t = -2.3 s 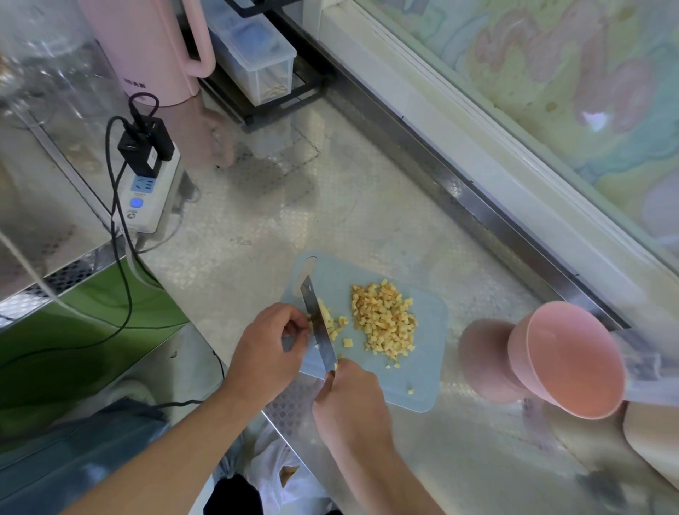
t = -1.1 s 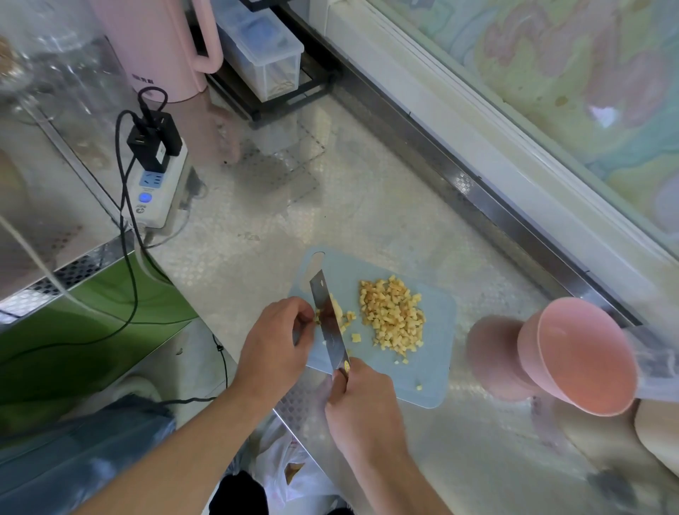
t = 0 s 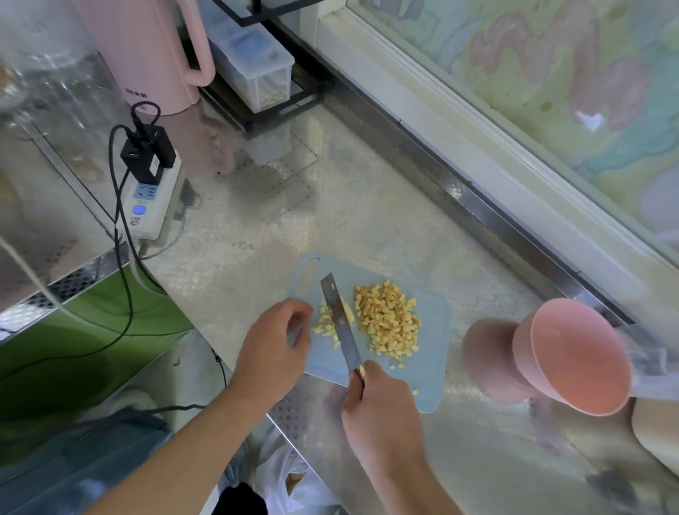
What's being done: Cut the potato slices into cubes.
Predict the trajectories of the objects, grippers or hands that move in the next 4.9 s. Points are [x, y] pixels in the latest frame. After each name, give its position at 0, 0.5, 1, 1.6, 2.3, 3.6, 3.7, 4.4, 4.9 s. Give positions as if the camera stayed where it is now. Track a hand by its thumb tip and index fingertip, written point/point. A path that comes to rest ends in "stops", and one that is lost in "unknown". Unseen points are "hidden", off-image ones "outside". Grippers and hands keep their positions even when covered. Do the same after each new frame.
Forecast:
cleaver with black handle: [345, 333] [353, 338] [362, 358] [370, 364] [370, 365] [365, 368] [361, 365] [453, 340] [472, 348]
left hand: [305, 329]/[314, 314] [340, 315]/[311, 279] [326, 306]/[329, 311] [363, 343]/[357, 327] [376, 325]/[356, 324] [350, 336]/[354, 341] [330, 310]/[346, 322] [317, 326]/[333, 307] [429, 403]/[437, 405]
right hand: [358, 367]/[363, 391] [379, 384]/[383, 363] [399, 392]/[393, 359] [405, 389]/[404, 373] [414, 424]/[407, 391] [426, 433]/[418, 401] [429, 433]/[422, 399] [466, 391]/[472, 405] [471, 403]/[463, 396]

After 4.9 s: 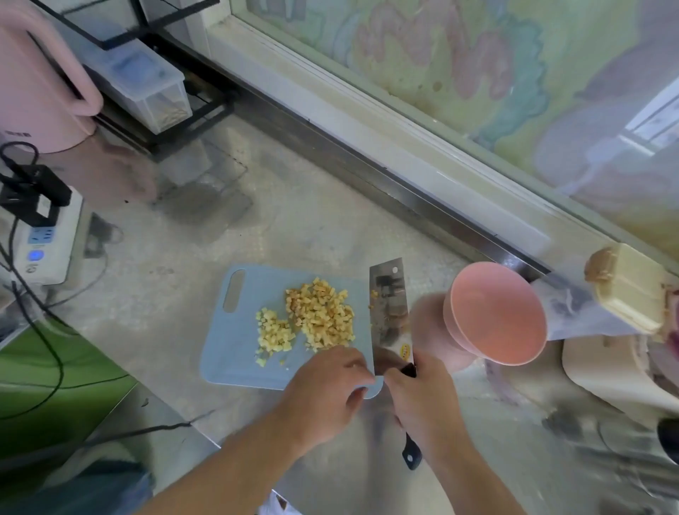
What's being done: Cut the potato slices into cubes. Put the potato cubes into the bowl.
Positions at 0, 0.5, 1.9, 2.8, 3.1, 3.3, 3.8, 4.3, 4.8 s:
cleaver with black handle: [390, 327] [375, 330] [514, 332] [463, 359] [395, 377] [387, 383] [366, 355] [357, 345] [365, 334]
pile of yellow potato cubes: [315, 316] [315, 316] [315, 316] [315, 316] [315, 316] [334, 319] [341, 320] [347, 317] [353, 301]
left hand: [365, 388]/[373, 389] [340, 312]/[346, 312] [441, 303]/[434, 311] [361, 284]/[364, 275] [312, 308]/[315, 280] [327, 314]/[326, 280] [342, 319]/[345, 286] [352, 322]/[353, 289] [358, 305]/[361, 273]
right hand: [397, 380]/[385, 375] [391, 380]/[396, 385] [494, 377]/[509, 398] [460, 393]/[458, 415] [391, 406]/[386, 425] [383, 408]/[380, 430] [359, 382]/[348, 398] [338, 371]/[326, 386] [350, 361]/[337, 380]

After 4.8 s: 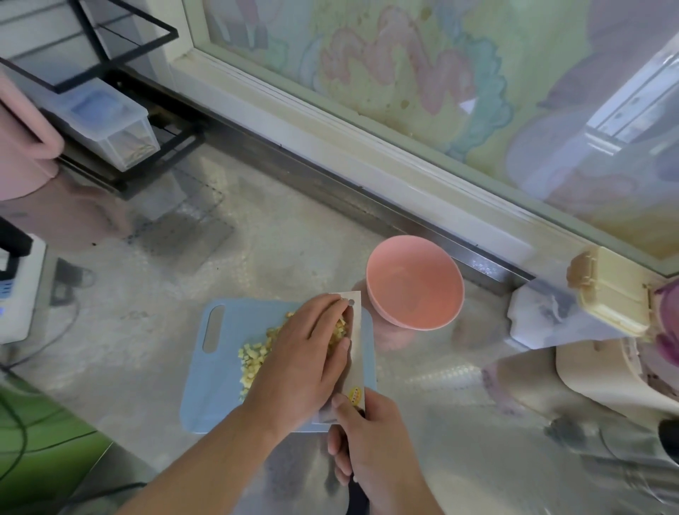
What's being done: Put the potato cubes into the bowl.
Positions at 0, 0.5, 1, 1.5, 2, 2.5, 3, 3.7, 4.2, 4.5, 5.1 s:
cleaver with black handle: [351, 366] [449, 307] [463, 299] [455, 303] [442, 303] [440, 303] [441, 305] [435, 297] [357, 375] [362, 374] [374, 380]
pile of yellow potato cubes: [336, 332] [306, 356] stops
left hand: [342, 336]/[342, 301] [445, 268]/[451, 239] [420, 276]/[416, 284] [387, 246]/[395, 245] [331, 288]/[347, 289] [353, 315]/[347, 322] [354, 290]/[355, 284] [344, 321]/[356, 320] [280, 294]/[284, 288] [284, 290]/[295, 288] [314, 290]/[318, 291]
right hand: [338, 397]/[326, 420] [434, 336]/[424, 350] [468, 331]/[469, 342] [460, 336]/[457, 351] [445, 329]/[437, 343] [443, 332]/[433, 345] [443, 335]/[435, 350] [435, 330]/[436, 353] [371, 407]/[379, 423] [372, 405]/[377, 417] [384, 410]/[386, 427]

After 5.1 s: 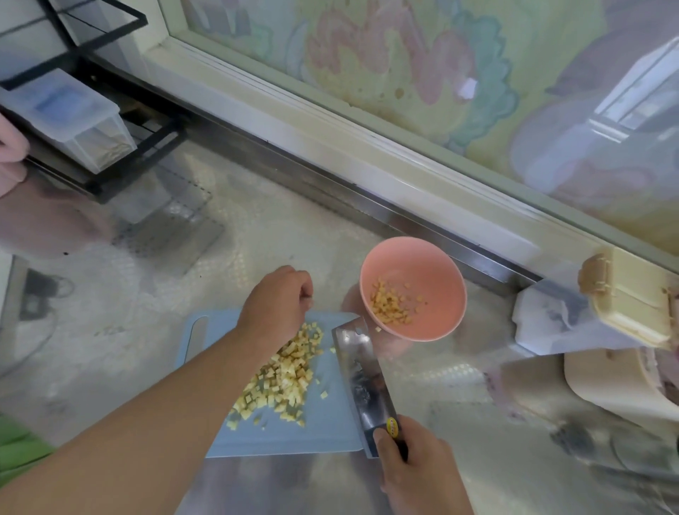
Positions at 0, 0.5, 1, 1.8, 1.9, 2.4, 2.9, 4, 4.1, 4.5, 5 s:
cleaver with black handle: [369, 396] [380, 410] [410, 430] [378, 400] [374, 398] [342, 390] [327, 384] [393, 369] [424, 348] [479, 291] [472, 297]
pile of yellow potato cubes: [283, 378] [283, 378] [283, 378] [283, 378] [295, 389] [297, 386] [306, 366] [268, 366] stops
left hand: [304, 297]/[308, 298] [318, 320]/[324, 331] [383, 331]/[388, 319] [297, 323]/[316, 314] [298, 332]/[314, 316] [298, 346]/[311, 317] [311, 357]/[312, 319] [389, 327]/[393, 295] [423, 306]/[426, 277] [466, 254]/[468, 248] [452, 268]/[455, 270]
right hand: [380, 430]/[383, 447] [392, 443]/[395, 459] [414, 466]/[414, 480] [378, 437]/[375, 460] [374, 435]/[367, 454] [357, 417]/[356, 432] [341, 416]/[342, 435] [388, 397]/[395, 420] [419, 381]/[425, 406] [488, 309]/[483, 319] [483, 317]/[488, 329]

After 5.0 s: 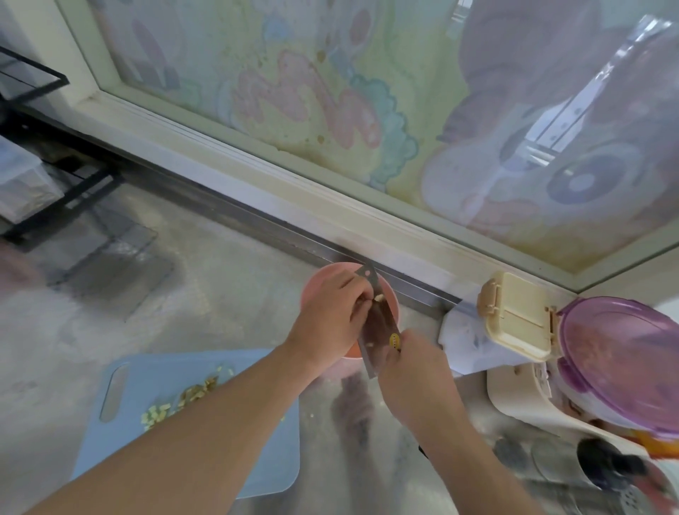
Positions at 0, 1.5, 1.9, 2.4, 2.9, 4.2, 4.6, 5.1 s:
cleaver with black handle: [380, 327] [384, 319] [359, 374] [350, 442] [329, 422] [371, 333] [378, 337] [375, 320]
left hand: [365, 300]/[367, 302] [338, 294]/[349, 286] [272, 337]/[279, 339] [296, 365]/[316, 351] [296, 377]/[313, 366] [343, 295]/[352, 290] [338, 304]/[344, 301] [337, 321]/[356, 316]
right hand: [388, 345]/[394, 357] [409, 343]/[408, 361] [375, 404]/[386, 437] [358, 473]/[360, 498] [341, 455]/[339, 471] [385, 363]/[377, 379] [407, 364]/[406, 382] [396, 348]/[396, 364]

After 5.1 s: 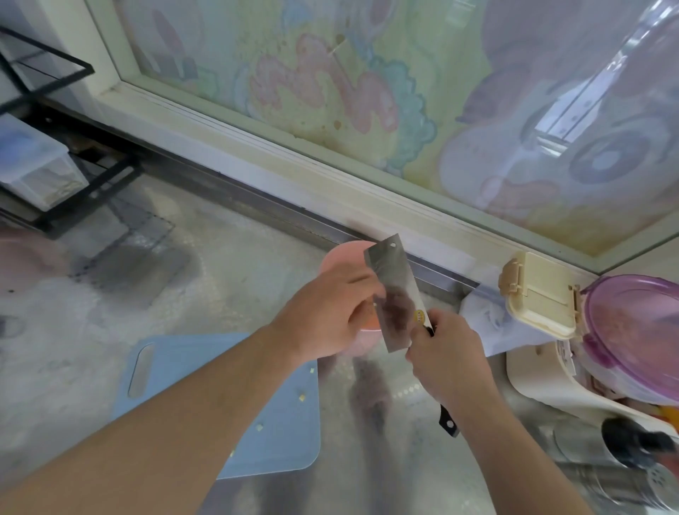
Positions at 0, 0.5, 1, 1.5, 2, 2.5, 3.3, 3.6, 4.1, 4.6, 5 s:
cleaver with black handle: [398, 299] [385, 323] [341, 430] [339, 424] [307, 400] [263, 405] [266, 406] [274, 400] [404, 291] [404, 279] [401, 288]
pile of yellow potato cubes: [209, 385] [209, 385] [232, 399] [229, 398] [240, 397] [245, 385] [359, 301] stops
left hand: [360, 300]/[379, 295] [280, 285]/[287, 284] [214, 382]/[220, 360] [201, 392]/[202, 363] [219, 380]/[216, 347] [241, 383]/[236, 344] [260, 370]/[267, 348] [267, 360]/[276, 349] [392, 255]/[398, 253] [370, 251]/[377, 251] [344, 232]/[351, 270]
right hand: [420, 326]/[420, 342] [400, 356]/[407, 382] [348, 464]/[355, 488] [349, 455]/[351, 479] [317, 426]/[317, 446] [266, 438]/[270, 456] [261, 437]/[255, 457] [268, 424]/[262, 446] [398, 316]/[391, 331] [424, 301]/[425, 314] [411, 307]/[412, 325]

